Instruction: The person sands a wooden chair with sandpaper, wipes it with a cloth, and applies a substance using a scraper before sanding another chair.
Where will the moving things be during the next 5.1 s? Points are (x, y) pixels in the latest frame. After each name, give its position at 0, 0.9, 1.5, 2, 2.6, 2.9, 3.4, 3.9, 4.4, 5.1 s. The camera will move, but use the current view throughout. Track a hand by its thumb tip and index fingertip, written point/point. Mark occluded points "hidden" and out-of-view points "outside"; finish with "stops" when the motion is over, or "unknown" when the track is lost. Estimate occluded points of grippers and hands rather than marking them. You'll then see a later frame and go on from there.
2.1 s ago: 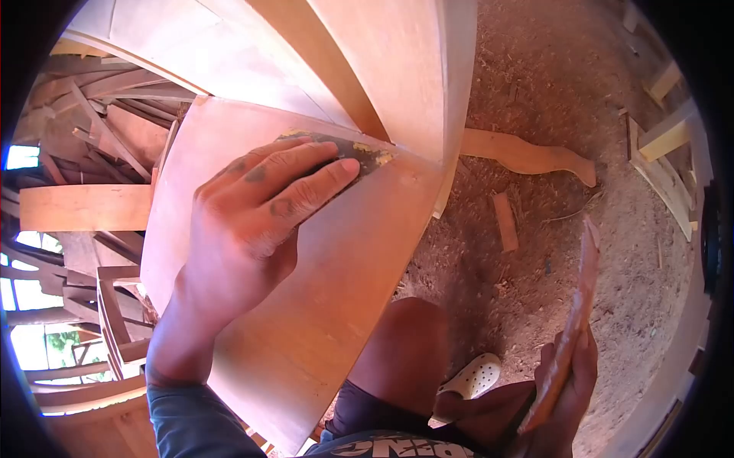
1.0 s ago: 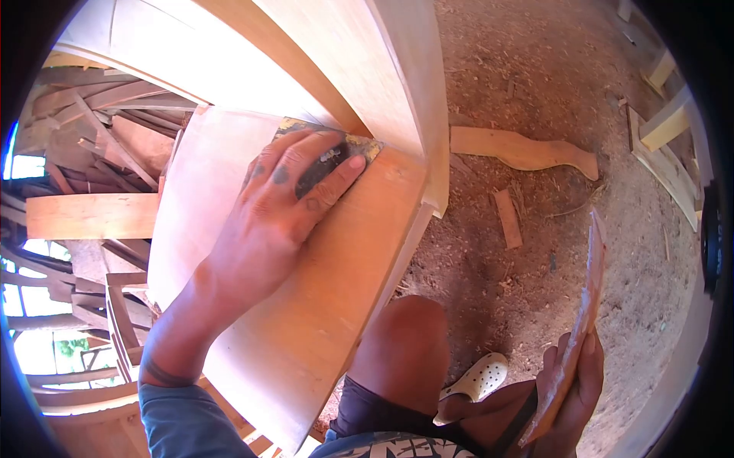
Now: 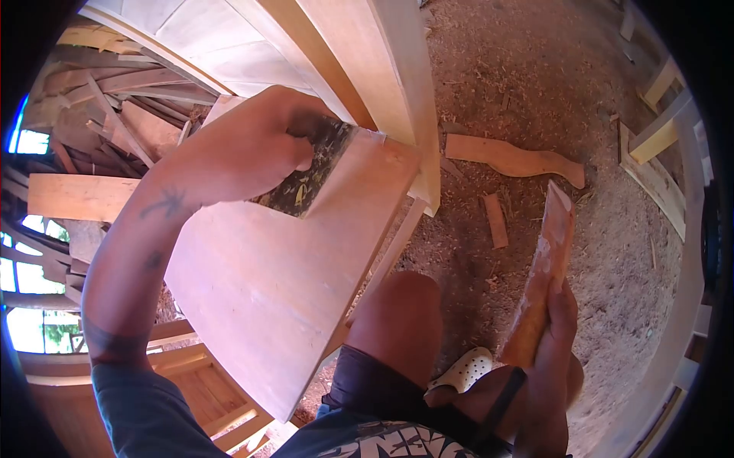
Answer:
flat metal putty scraper: (303, 167) (367, 180) (383, 189) (365, 180) (543, 307) (489, 289) (543, 273) outside hidden hidden
rectangular brown putty board: (542, 275) (543, 275) (537, 271) (535, 267) (573, 258) (596, 269) (604, 266) (606, 341) hidden hidden
left hand: (299, 165)/(327, 137) (379, 155)/(391, 134) (396, 162)/(404, 142) (387, 158)/(390, 141) (510, 351)/(554, 322) (455, 320)/(488, 289) (497, 326)/(546, 277) unknown
right hand: (563, 278)/(539, 264) (563, 276)/(542, 258) (560, 272)/(537, 254) (558, 268)/(537, 253) (584, 268)/(561, 255) (614, 276)/(595, 255) (617, 275)/(604, 260) (623, 337)/(606, 330) unknown

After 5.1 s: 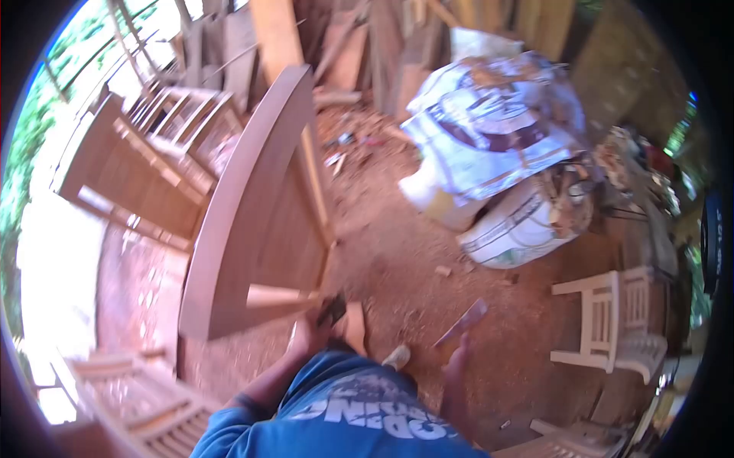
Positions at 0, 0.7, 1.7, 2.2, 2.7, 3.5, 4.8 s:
flat metal putty scraper: (331, 311) (346, 322) (323, 299) (307, 296) (306, 294) (411, 315) outside
rectangular brown putty board: (461, 324) (455, 236) (423, 238) (417, 247) (418, 247) (410, 258) (337, 417)
left hand: (330, 322)/(328, 318) (344, 321)/(344, 320) (335, 301)/(334, 303) (316, 299)/(315, 300) (319, 292)/(314, 294) (420, 314)/(417, 316) (399, 457)/(390, 457)
right hand: (468, 336)/(462, 334) (464, 231)/(459, 236) (423, 234)/(422, 238) (417, 243)/(417, 247) (417, 244)/(416, 247) (411, 251)/(410, 255) (331, 414)/(332, 419)

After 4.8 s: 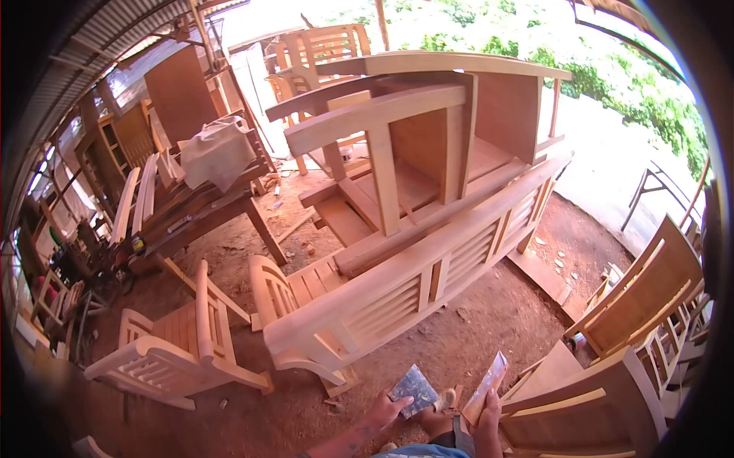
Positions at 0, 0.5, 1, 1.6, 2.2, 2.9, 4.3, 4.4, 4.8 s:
flat metal putty scraper: (413, 392) (521, 290) (565, 292) (584, 292) (593, 305) (600, 309) (615, 288) (619, 276) (621, 239)
rectangular brown putty board: (484, 389) (555, 289) (591, 315) (610, 319) (609, 345) (612, 346) (629, 334) (625, 335) (627, 277)
left hand: (412, 398)/(414, 390) (518, 296)/(526, 284) (556, 289)/(568, 290) (581, 292)/(585, 299) (593, 300)/(595, 304) (599, 309)/(601, 314) (614, 284)/(613, 289) (618, 267)/(618, 274) (616, 234)/(621, 237)
right hand: (493, 389)/(483, 385) (561, 292)/(556, 289) (593, 319)/(587, 318) (611, 321)/(605, 319) (610, 347)/(605, 343) (613, 348)/(607, 344) (630, 337)/(624, 335) (626, 339)/(622, 336) (629, 279)/(625, 279)

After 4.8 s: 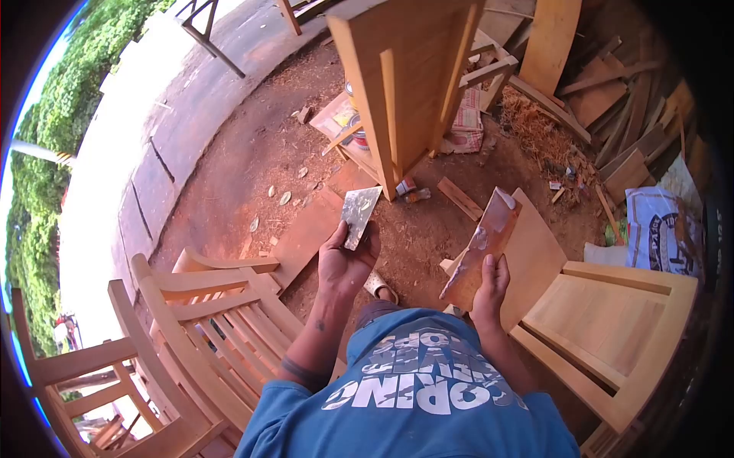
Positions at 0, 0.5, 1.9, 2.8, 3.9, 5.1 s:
flat metal putty scraper: (359, 214) (244, 189) (250, 84) (247, 42) (187, 70) (197, 48)
rectangular brown putty board: (481, 251) (318, 206) (302, 64) (282, 30) (201, 75) (209, 56)
left hand: (341, 222)/(355, 214) (234, 198)/(241, 190) (242, 84)/(249, 85) (233, 53)/(245, 42) (175, 83)/(181, 80) (190, 58)/(196, 54)
right hand: (491, 254)/(482, 257) (326, 204)/(324, 204) (304, 64)/(303, 72) (280, 30)/(279, 38) (196, 78)/(200, 82) (206, 58)/(208, 63)

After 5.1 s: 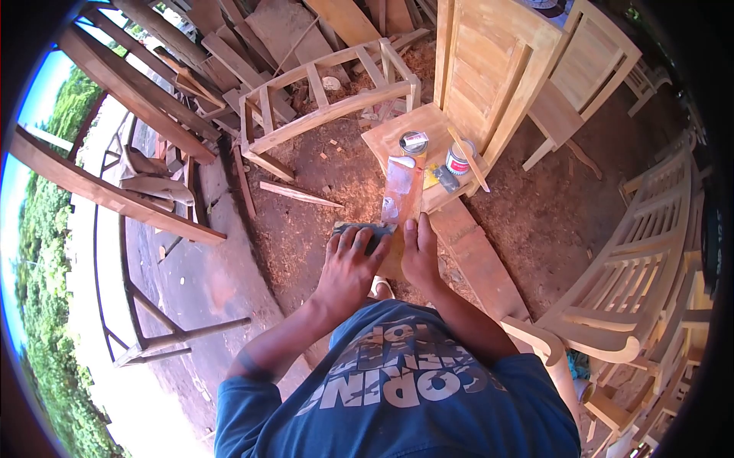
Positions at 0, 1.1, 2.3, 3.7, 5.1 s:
flat metal putty scraper: (362, 237) (327, 233) (322, 256) (301, 247) (315, 271)
rectangular brown putty board: (399, 218) (383, 233) (367, 253) (364, 242) (314, 209)
left hand: (370, 264)/(388, 235) (323, 239)/(320, 216) (316, 249)/(307, 236) (296, 242)/(292, 234) (300, 269)/(306, 265)
right hand: (409, 220)/(411, 227) (392, 233)/(395, 247) (377, 247)/(375, 260) (372, 237)/(361, 231) (315, 222)/(328, 205)

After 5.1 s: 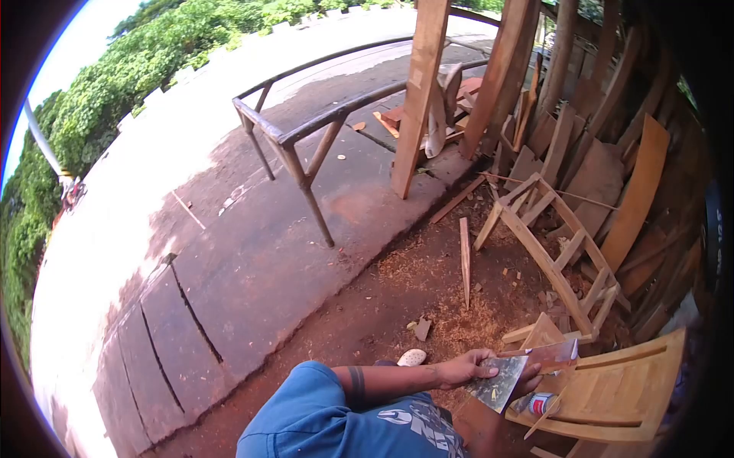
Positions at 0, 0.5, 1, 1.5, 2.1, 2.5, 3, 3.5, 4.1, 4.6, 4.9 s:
flat metal putty scraper: (498, 381) (497, 376) (501, 330) (528, 254) (561, 206) (577, 194) (582, 194) (569, 191) (529, 202) stops
rectangular brown putty board: (541, 361) (540, 363) (537, 324) (542, 333) (573, 256) (585, 231) (587, 204) (577, 199) (577, 241) (571, 234) (570, 237)
left hand: (498, 370)/(496, 368) (497, 367)/(495, 368) (500, 321)/(500, 325) (521, 247)/(517, 243) (558, 193)/(558, 199) (574, 184)/(575, 189) (576, 191)/(583, 195) (562, 185)/(571, 192) (528, 206)/(533, 207) (532, 209)/(535, 208) (536, 208)/(540, 208)
right hand: (537, 369)/(543, 367) (535, 371)/(524, 372) (535, 330)/(527, 333) (548, 335)/(540, 340) (577, 260)/(573, 268) (589, 234)/(587, 241) (590, 207)/(588, 212) (580, 200)/(579, 204) (581, 240)/(577, 244) (576, 234)/(574, 239) (573, 237)/(572, 242)

